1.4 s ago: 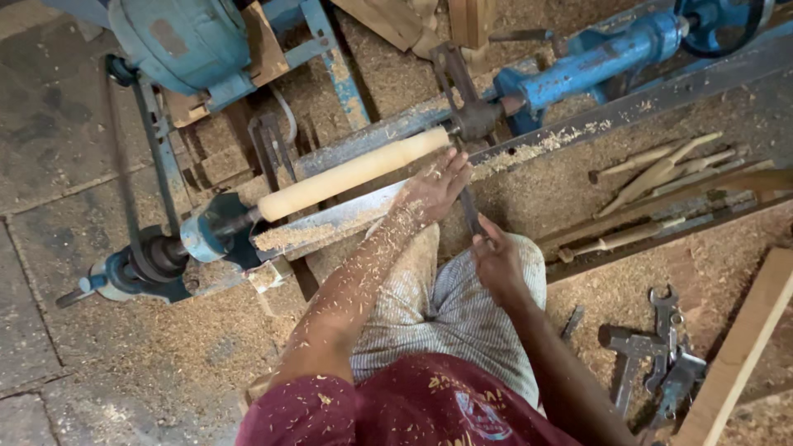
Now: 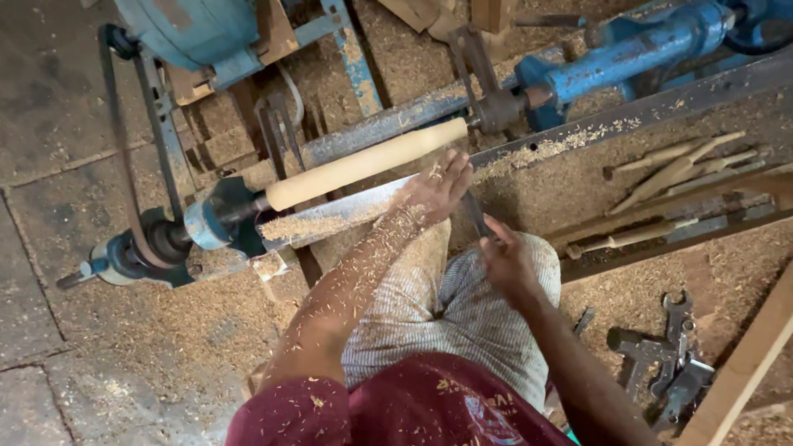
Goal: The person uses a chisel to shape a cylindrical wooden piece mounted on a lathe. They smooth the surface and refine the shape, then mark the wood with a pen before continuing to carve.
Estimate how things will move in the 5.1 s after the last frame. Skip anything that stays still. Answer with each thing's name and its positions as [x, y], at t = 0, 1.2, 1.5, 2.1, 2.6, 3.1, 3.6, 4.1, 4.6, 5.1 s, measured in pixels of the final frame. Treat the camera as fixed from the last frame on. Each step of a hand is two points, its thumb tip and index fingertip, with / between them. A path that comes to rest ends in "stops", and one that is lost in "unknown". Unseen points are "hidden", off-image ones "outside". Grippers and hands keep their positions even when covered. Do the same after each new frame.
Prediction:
flat metal chisel: [473, 211] [474, 211] [474, 209] [477, 208] [480, 199] [472, 204] [469, 209] [576, 190] [450, 215] [456, 203]
left hand: [458, 184]/[469, 163] [460, 188]/[474, 169] [460, 183]/[474, 164] [464, 189]/[472, 165] [455, 182]/[456, 164] [451, 182]/[452, 163] [455, 189]/[467, 164] [346, 244]/[338, 227] [383, 217]/[390, 204] [429, 198]/[443, 170]
right hand: [481, 242]/[479, 219] [479, 243]/[481, 221] [474, 239]/[477, 216] [487, 241]/[489, 217] [507, 228]/[497, 208] [494, 232]/[488, 212] [475, 240]/[478, 217] [551, 233]/[562, 208] [466, 249]/[468, 225] [480, 240]/[474, 215]

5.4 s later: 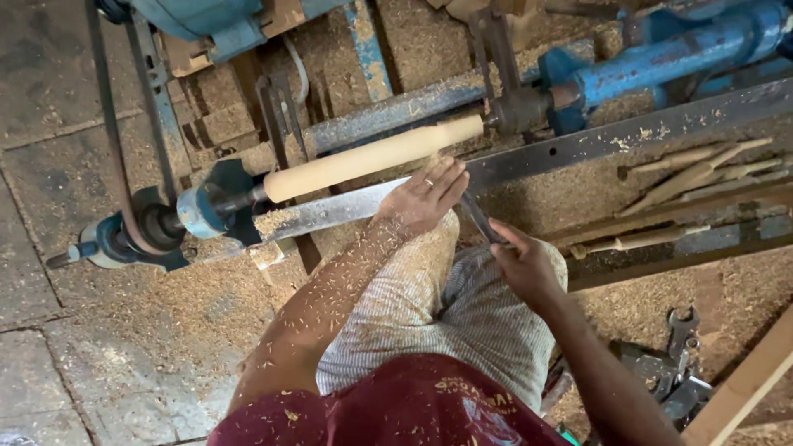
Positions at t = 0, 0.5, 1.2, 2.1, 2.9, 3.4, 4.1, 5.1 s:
flat metal chisel: [475, 213] [468, 218] [463, 222] [486, 222] [492, 211] [499, 203] [484, 215] [493, 210]
left hand: [447, 204]/[462, 175] [443, 204]/[464, 173] [449, 195]/[468, 170] [465, 200]/[485, 174] [455, 198]/[475, 173] [465, 199]/[476, 169] [459, 193]/[478, 169] [466, 193]/[474, 166]
right hand: [492, 252]/[490, 223] [479, 256]/[481, 229] [462, 253]/[469, 230] [488, 254]/[492, 226] [512, 239]/[503, 211] [526, 231]/[514, 206] [489, 248]/[493, 222] [512, 243]/[506, 214]

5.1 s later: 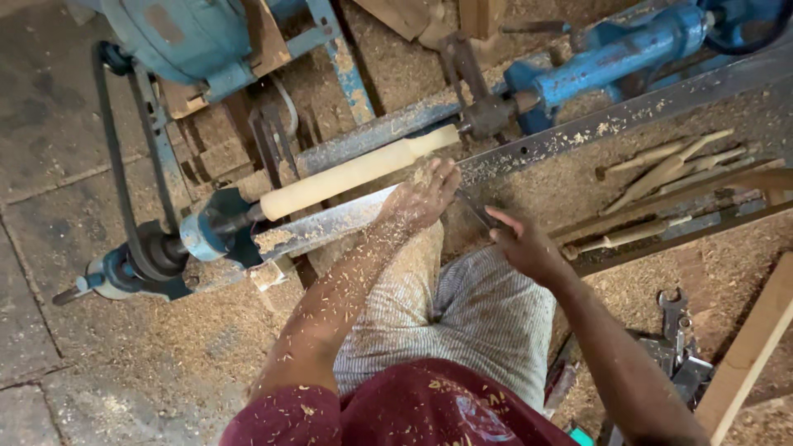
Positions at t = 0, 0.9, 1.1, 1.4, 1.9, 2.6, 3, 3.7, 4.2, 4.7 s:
flat metal chisel: [475, 208] [461, 211] [457, 213] [464, 217] [474, 211] [475, 212] [467, 209] [474, 210] [473, 210] [468, 208]
left hand: [449, 195]/[453, 169] [444, 191]/[458, 171] [442, 190]/[462, 169] [446, 190]/[462, 169] [449, 192]/[460, 169] [451, 191]/[465, 165] [448, 183]/[463, 162] [454, 190]/[464, 165] [454, 190]/[463, 165] [450, 186]/[469, 161]
right hand: [495, 236]/[487, 211] [463, 243]/[467, 221] [461, 246]/[466, 224] [464, 248]/[471, 221] [485, 242]/[482, 217] [476, 239]/[478, 216] [468, 246]/[474, 219] [486, 239]/[485, 213] [481, 239]/[479, 214] [470, 236]/[474, 213]

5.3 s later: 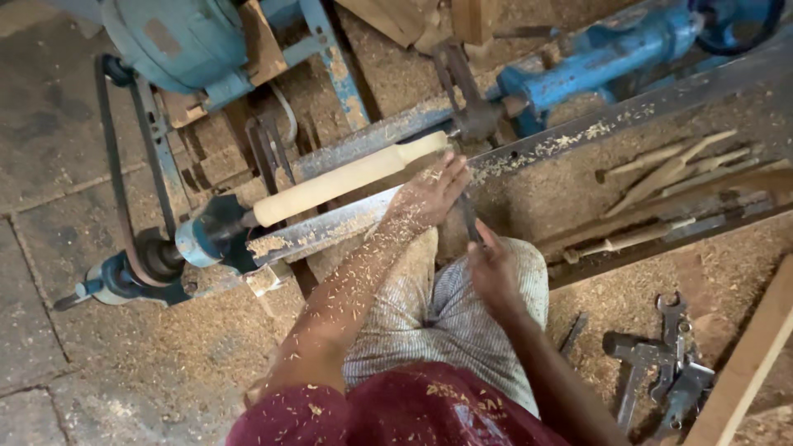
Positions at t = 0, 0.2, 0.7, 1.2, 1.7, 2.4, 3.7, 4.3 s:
flat metal chisel: [468, 214] [468, 209] [471, 202] [465, 214] [463, 217] [486, 226] [466, 216] [457, 214]
left hand: [451, 191]/[463, 168] [453, 191]/[461, 168] [450, 192]/[451, 169] [448, 191]/[451, 173] [447, 197]/[458, 173] [442, 148]/[428, 142] [444, 202]/[453, 179] [439, 199]/[451, 176]
right hand: [469, 243]/[474, 218] [479, 245]/[482, 221] [496, 236]/[490, 212] [476, 246]/[474, 223] [467, 248]/[471, 225] [499, 275]/[494, 255] [482, 248]/[479, 220] [466, 249]/[468, 224]

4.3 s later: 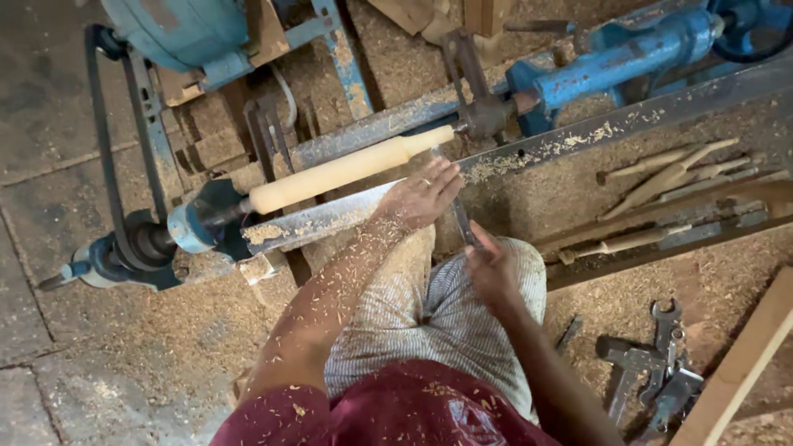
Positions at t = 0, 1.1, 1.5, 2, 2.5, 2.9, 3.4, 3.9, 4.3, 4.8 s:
flat metal chisel: [461, 217] [464, 218] [467, 212] [447, 225] [446, 224] [443, 225] [438, 225] [451, 218] stops
left hand: [443, 200]/[457, 177] [446, 205]/[461, 180] [443, 197]/[453, 178] [426, 212]/[436, 190] [421, 208]/[436, 185] [419, 208]/[435, 183] [422, 206]/[439, 180] stops
right hand: [468, 253]/[471, 227] [470, 254]/[474, 227] [492, 249]/[486, 223] [467, 260]/[462, 233] [461, 260]/[459, 232] [450, 260]/[453, 233] [437, 258]/[446, 232] [470, 252]/[466, 224] stops

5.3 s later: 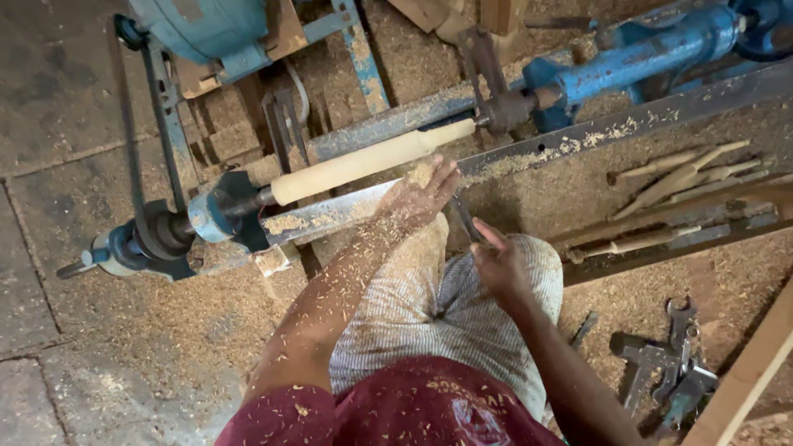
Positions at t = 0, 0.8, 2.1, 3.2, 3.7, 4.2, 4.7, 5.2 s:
flat metal chisel: [465, 217] [462, 221] [473, 215] [482, 207] [473, 214] [475, 215] [487, 206] [474, 209]
left hand: [440, 196]/[453, 173] [441, 198]/[459, 175] [452, 199]/[471, 174] [451, 197]/[461, 176] [455, 193]/[473, 171] [452, 191]/[477, 172] [456, 194]/[473, 170] [452, 187]/[473, 168]
right hand: [475, 252]/[475, 224] [462, 253]/[468, 227] [480, 249]/[486, 224] [507, 238]/[496, 214] [476, 247]/[481, 223] [478, 249]/[486, 222] [504, 237]/[500, 207] [482, 247]/[486, 222]

